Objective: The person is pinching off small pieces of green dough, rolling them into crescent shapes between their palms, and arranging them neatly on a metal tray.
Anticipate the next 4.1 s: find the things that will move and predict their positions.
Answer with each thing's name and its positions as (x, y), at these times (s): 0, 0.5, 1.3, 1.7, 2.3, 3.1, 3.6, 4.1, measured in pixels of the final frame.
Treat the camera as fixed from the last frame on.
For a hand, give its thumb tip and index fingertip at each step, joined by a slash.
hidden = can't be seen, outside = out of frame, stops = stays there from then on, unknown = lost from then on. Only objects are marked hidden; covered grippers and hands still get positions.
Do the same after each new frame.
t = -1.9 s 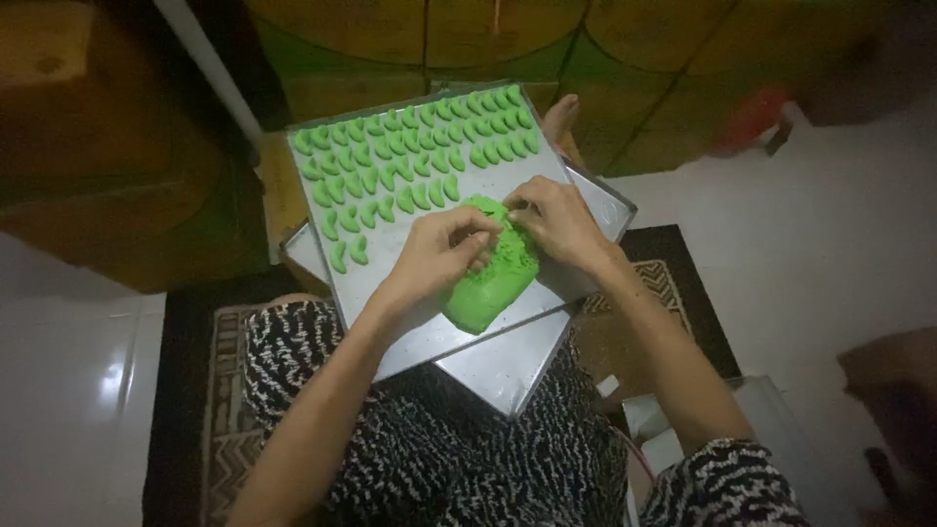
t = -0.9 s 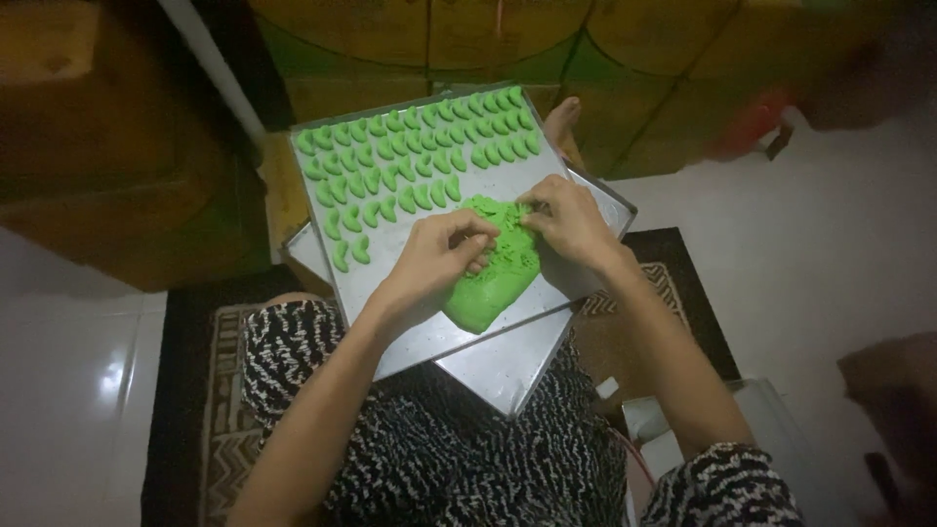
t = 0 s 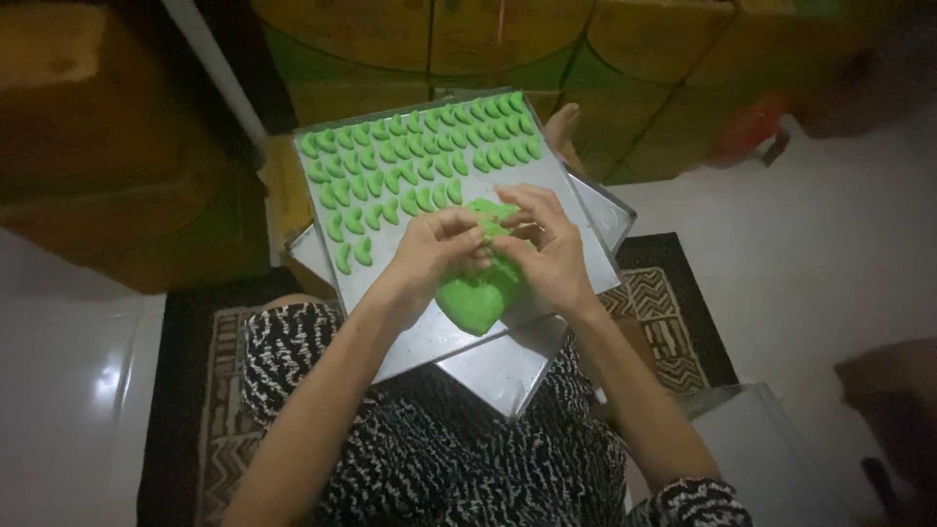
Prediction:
left hand: (483, 236)/(491, 226) (482, 230)/(492, 238) (489, 240)/(495, 217) (488, 231)/(501, 227) (488, 220)/(503, 243) (375, 178)/(453, 160) (374, 172)/(454, 155) (361, 174)/(442, 154)
right hand: (485, 242)/(497, 191) (489, 248)/(488, 207) (516, 233)/(514, 230) (492, 238)/(490, 223) (488, 231)/(490, 206) (424, 318)/(414, 250) (423, 331)/(415, 251) (417, 352)/(415, 263)

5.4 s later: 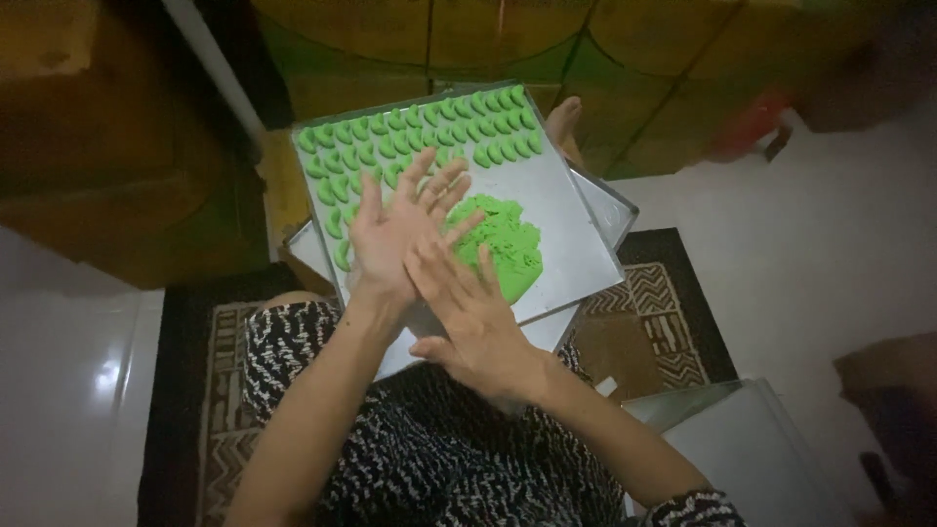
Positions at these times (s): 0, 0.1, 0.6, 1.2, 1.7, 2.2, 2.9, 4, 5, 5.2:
large lump of green dough: (507, 252) (507, 252) (507, 252) (507, 252) (507, 252) (507, 252) (507, 252) (507, 252) (481, 267) (481, 265)
small green dough piece: hidden hidden (438, 251) (489, 221) (489, 222) (465, 224) hidden hidden hidden (378, 239)
left hand: (357, 171)/(431, 148) (371, 177)/(454, 157) (388, 177)/(461, 159) (476, 213)/(483, 224) (475, 214)/(482, 218) (347, 170)/(395, 162) (279, 179)/(332, 164) (291, 179)/(346, 162) (466, 215)/(476, 197) (458, 258)/(475, 239)
right hand: (407, 360)/(410, 260) (414, 330)/(418, 239) (444, 262)/(441, 245) (495, 224)/(490, 211) (490, 230)/(489, 212) (458, 237)/(457, 220) (397, 247)/(382, 238) (423, 250)/(413, 249) (514, 308)/(487, 264) (513, 307)/(484, 260)

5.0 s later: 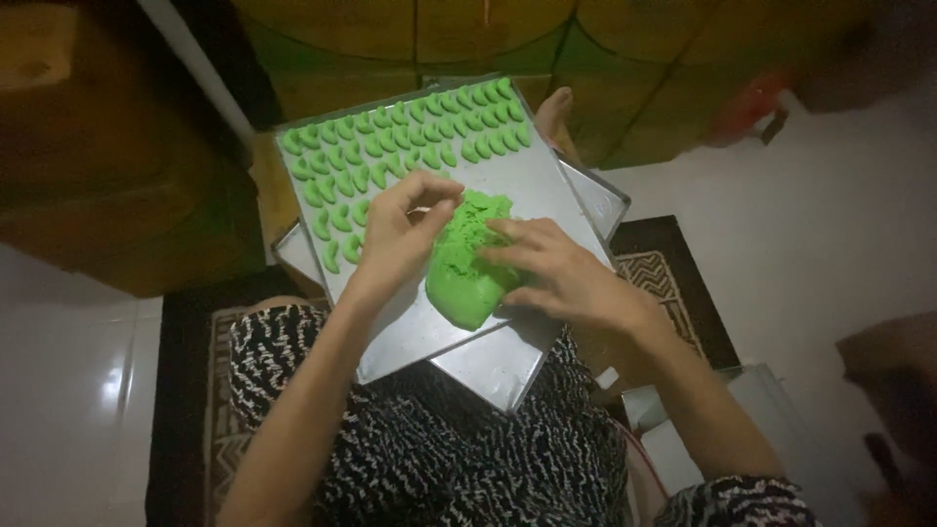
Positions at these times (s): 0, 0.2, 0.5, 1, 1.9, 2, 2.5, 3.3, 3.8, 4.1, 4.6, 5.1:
large lump of green dough: (470, 261) (472, 258) (468, 259) (469, 255) (474, 236) (472, 237) (473, 230) (454, 227) (458, 211) (462, 200) (463, 257) (437, 222)
left hand: (455, 208)/(464, 189) (448, 252)/(464, 232) (483, 333)/(476, 251) (473, 317)/(469, 245) (466, 234)/(463, 215) (454, 228)/(453, 214) (428, 303)/(432, 288) (443, 343)/(446, 340) stops
right hand: (507, 301)/(478, 257) (507, 300)/(475, 253) (494, 299)/(473, 250) (494, 304)/(471, 250) (471, 270)/(468, 217) (474, 253)/(470, 217) (446, 275)/(430, 225) (450, 257)/(434, 198) (452, 236)/(431, 171) (451, 227)/(445, 162) (462, 280)/(434, 238) (437, 236)/(431, 199)

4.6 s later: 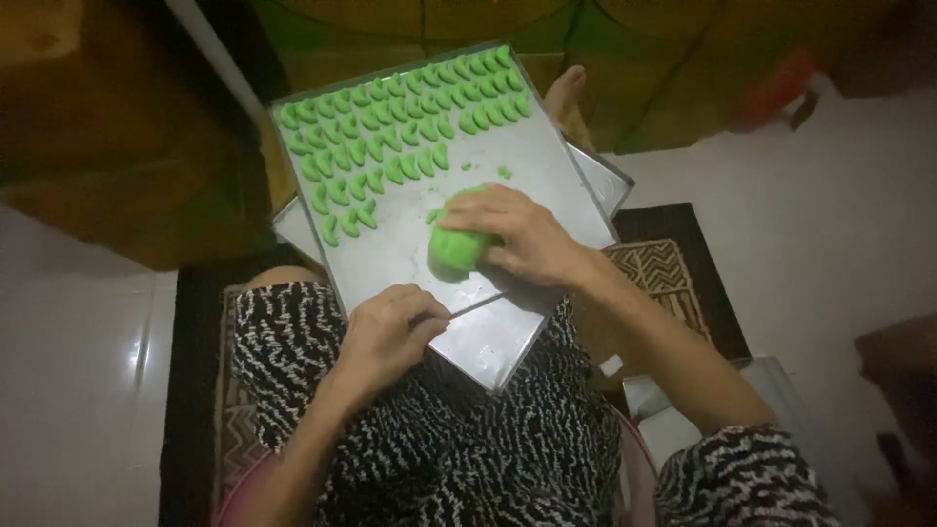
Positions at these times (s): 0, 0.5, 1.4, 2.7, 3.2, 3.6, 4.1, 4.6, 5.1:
large lump of green dough: (464, 234) (439, 199) (461, 223) (446, 229) (457, 217) (480, 184) (484, 203) (492, 211) (485, 213)
left hand: (438, 323)/(443, 320) (439, 320)/(442, 318) (435, 321)/(440, 316) (436, 323)/(440, 320) (458, 372)/(456, 376) (436, 368)/(402, 357) (427, 329)/(442, 314) (440, 323)/(450, 319) (419, 311)/(445, 308)
right hand: (465, 261)/(438, 218) (441, 216)/(437, 178) (480, 227)/(456, 186) (445, 230)/(437, 192) (470, 216)/(458, 178) (495, 189)/(509, 116) (510, 215)/(503, 164) (517, 242)/(503, 176) (471, 257)/(471, 172)

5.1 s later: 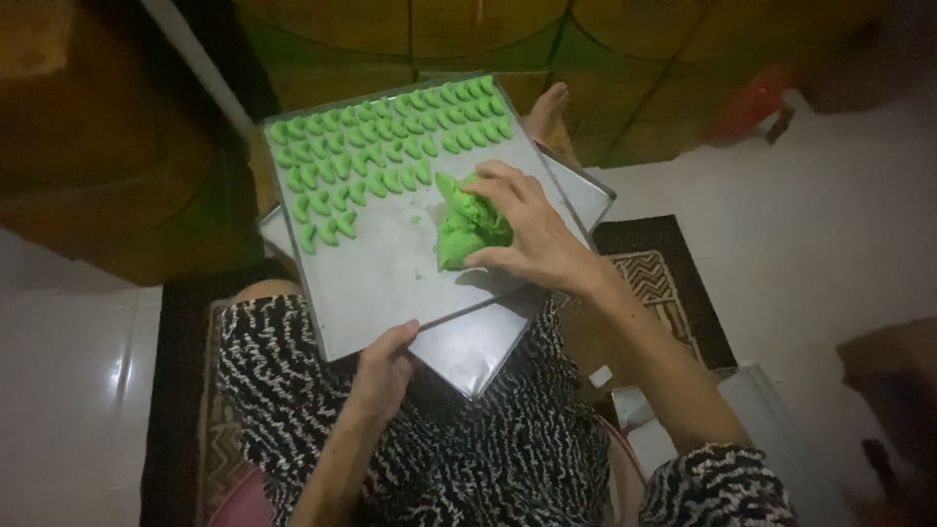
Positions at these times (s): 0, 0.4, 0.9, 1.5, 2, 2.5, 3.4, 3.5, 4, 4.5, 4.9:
large lump of green dough: (471, 222) (450, 217) (435, 240) (431, 242) (462, 249) (457, 266) (462, 259) stops
left hand: (409, 320)/(435, 317) (410, 321)/(434, 317) (414, 338)/(440, 334) (412, 325)/(441, 322) (413, 324)/(437, 322) (424, 362)/(437, 358) (391, 186)/(404, 192) (400, 196)/(412, 199) stops
right hand: (459, 267)/(458, 184) (459, 255)/(433, 199) (424, 257)/(420, 216) (429, 284)/(412, 228) (461, 239)/(458, 224) (451, 234)/(449, 225) (452, 183)/(451, 180) (478, 176)/(476, 171) (470, 186)/(467, 183) (515, 234)/(493, 213) (498, 203)/(495, 202)

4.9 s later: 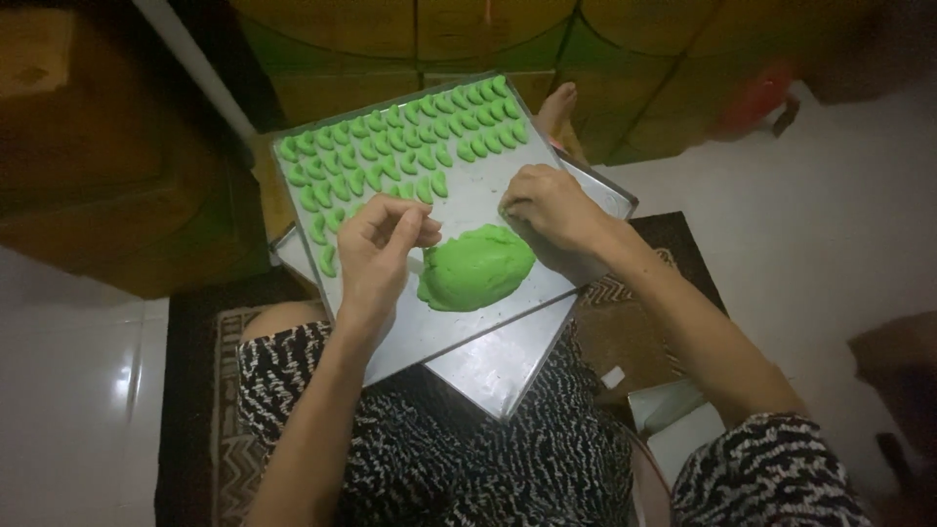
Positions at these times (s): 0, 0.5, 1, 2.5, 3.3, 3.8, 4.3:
small green dough piece: hidden hidden hidden (471, 226) (435, 201) (416, 195) (407, 189)
left hand: (418, 210)/(430, 211) (409, 208)/(420, 208) (400, 200)/(413, 203) (466, 224)/(466, 204) (438, 213)/(435, 181) (413, 195)/(413, 175) (402, 192)/(402, 168)
right hand: (510, 212)/(507, 211) (513, 204)/(509, 202) (505, 255)/(488, 240) (482, 236)/(477, 211) (487, 263)/(487, 254) (479, 214)/(451, 206) (498, 221)/(474, 228)

